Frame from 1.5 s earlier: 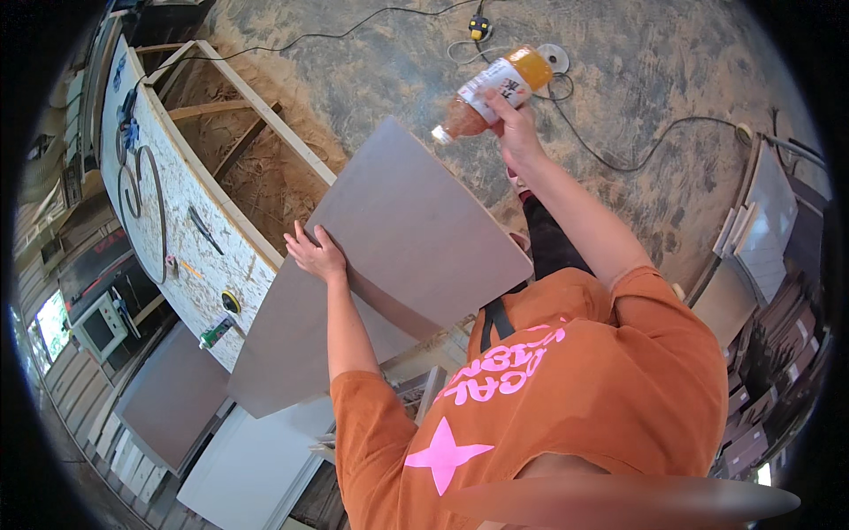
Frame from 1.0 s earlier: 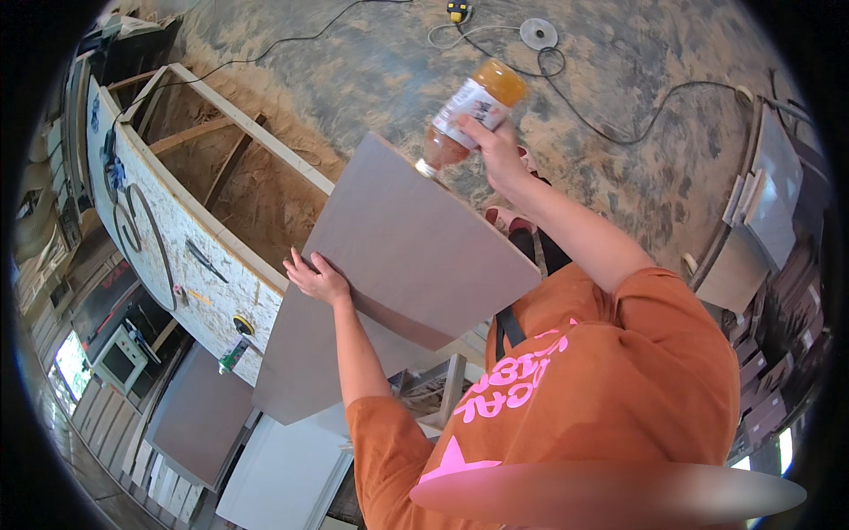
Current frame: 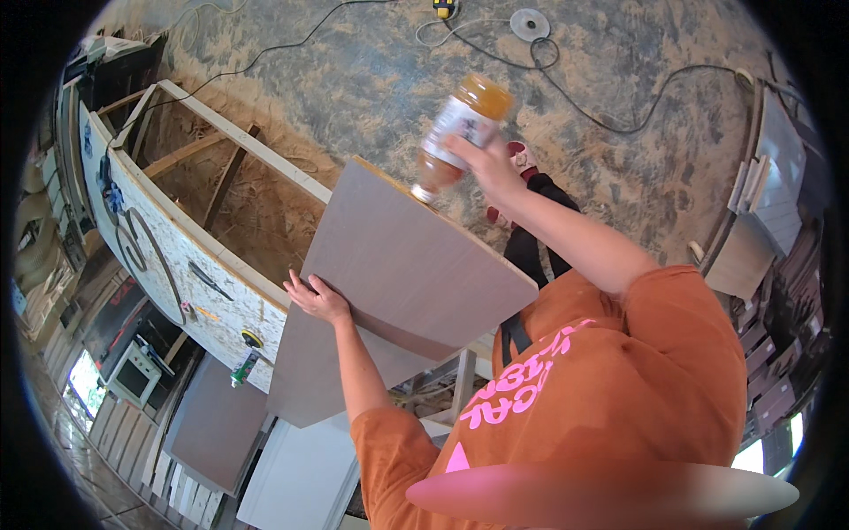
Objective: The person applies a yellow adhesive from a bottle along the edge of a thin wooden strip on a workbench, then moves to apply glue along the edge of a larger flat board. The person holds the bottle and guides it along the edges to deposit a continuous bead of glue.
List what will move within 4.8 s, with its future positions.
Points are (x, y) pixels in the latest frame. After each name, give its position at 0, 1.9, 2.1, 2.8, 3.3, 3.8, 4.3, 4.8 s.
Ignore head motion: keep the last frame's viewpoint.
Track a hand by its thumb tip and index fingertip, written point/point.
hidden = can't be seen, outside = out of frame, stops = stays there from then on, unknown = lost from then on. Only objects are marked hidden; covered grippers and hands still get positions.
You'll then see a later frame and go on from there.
plastic bottle of yellow glue: (463, 134) (532, 195) (505, 175) (478, 151) (469, 149) (497, 168) (505, 176) (526, 191)
right hand: (439, 137)/(439, 124) (506, 193)/(506, 177) (490, 187)/(491, 173) (470, 164)/(472, 150) (463, 164)/(466, 149) (491, 184)/(492, 168) (496, 190)/(497, 172) (516, 198)/(515, 183)

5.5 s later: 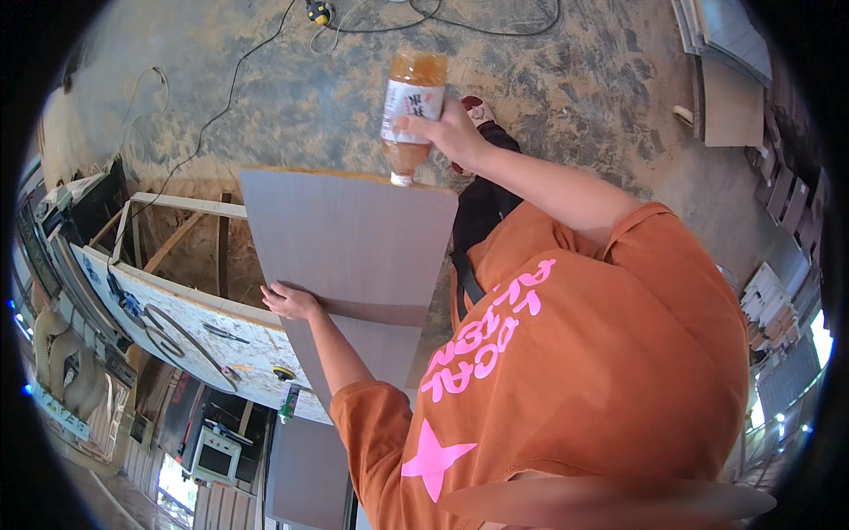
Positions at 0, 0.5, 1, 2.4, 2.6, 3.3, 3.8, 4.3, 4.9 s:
plastic bottle of yellow glue: (413, 113) (425, 118) (414, 117) (502, 144) (506, 172) (518, 178) (509, 202) (487, 247) (471, 280)
long grey-brown laminated board: (350, 281) (350, 290) (346, 290) (334, 278) (332, 270) (328, 262) (325, 262) (333, 256) (350, 353)
left hand: (273, 284)/(263, 287) (272, 286)/(262, 288) (269, 287)/(260, 291) (267, 283)/(258, 284) (268, 279)/(257, 280) (271, 275)/(255, 279) (268, 272)/(252, 276) (271, 268)/(253, 271) (419, 369)/(393, 365)
right hand: (411, 130)/(409, 112) (419, 131)/(417, 119) (407, 132)/(408, 117) (499, 149)/(498, 137) (503, 169)/(508, 154) (512, 188)/(514, 173) (500, 201)/(503, 190) (481, 242)/(484, 227) (475, 283)/(462, 266)

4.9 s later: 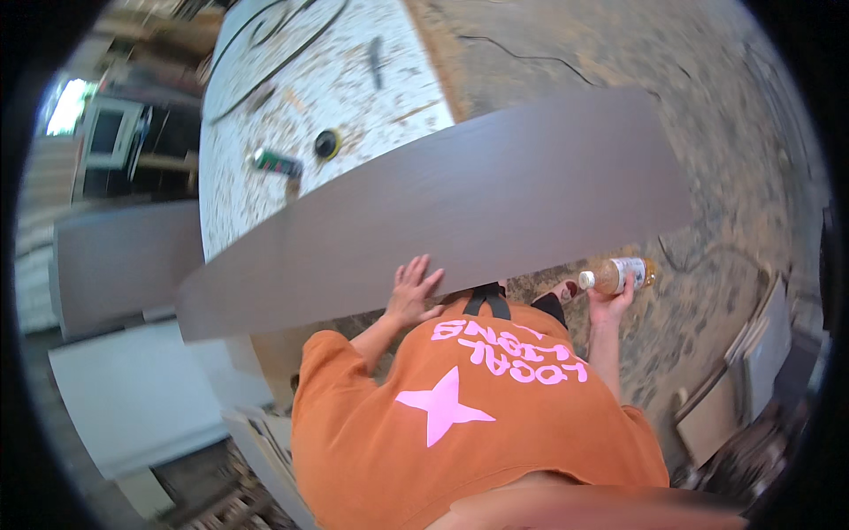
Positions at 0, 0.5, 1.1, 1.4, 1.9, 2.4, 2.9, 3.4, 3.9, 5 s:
plastic bottle of yellow glue: (618, 276) (606, 248) (710, 222) (677, 126) outside outside outside outside outside (698, 1)
long grey-brown laminated board: (431, 208) (375, 236) (355, 206) (358, 178) (324, 175) (329, 163) (333, 164) (339, 164) (344, 162) (370, 152)
left hand: (438, 303)/(438, 267) (358, 308)/(355, 276) (266, 263)/(279, 237) (263, 226)/(255, 212) (283, 183)/(251, 189) (282, 181)/(249, 185) (282, 185)/(253, 186) (282, 186)/(253, 188) stops
right hand: (630, 275)/(619, 264) (614, 242)/(601, 238) (733, 230)/(705, 193) (687, 140)/(679, 111) (394, 33)/(420, 4) (395, 35)/outside (404, 33)/outside outside outside outside/(671, 2)

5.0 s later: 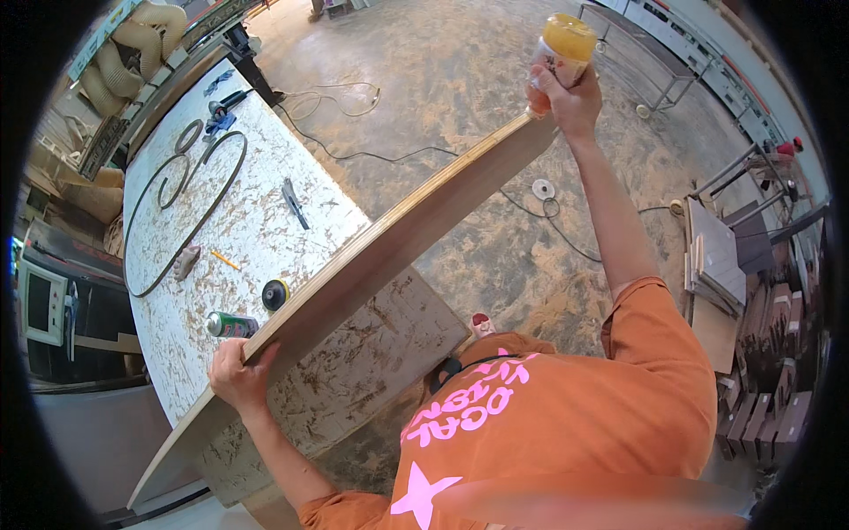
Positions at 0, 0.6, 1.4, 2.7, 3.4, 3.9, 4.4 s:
plastic bottle of yellow glue: (558, 62) (516, 84) (543, 62) (603, 40) (591, 44) (590, 43) (606, 36)
long grey-brown laminated board: (345, 282) (364, 268) (379, 257) (405, 237) (401, 235) stops
left hand: (275, 342)/(248, 351) (269, 342)/(245, 350) (265, 345)/(242, 352) (255, 346)/(233, 355) stops
right hand: (521, 78)/(539, 71) (513, 89)/(534, 78) (539, 66)/(559, 59) (580, 41)/(598, 44) (574, 54)/(589, 53) (578, 46)/(593, 44) (590, 41)/(606, 41)

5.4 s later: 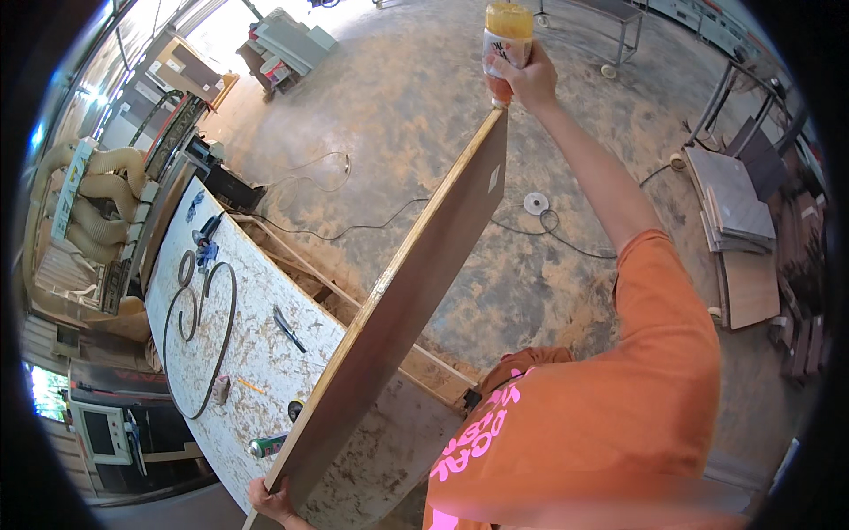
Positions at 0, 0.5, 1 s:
plastic bottle of yellow glue: (507, 50) (485, 67) (513, 50)

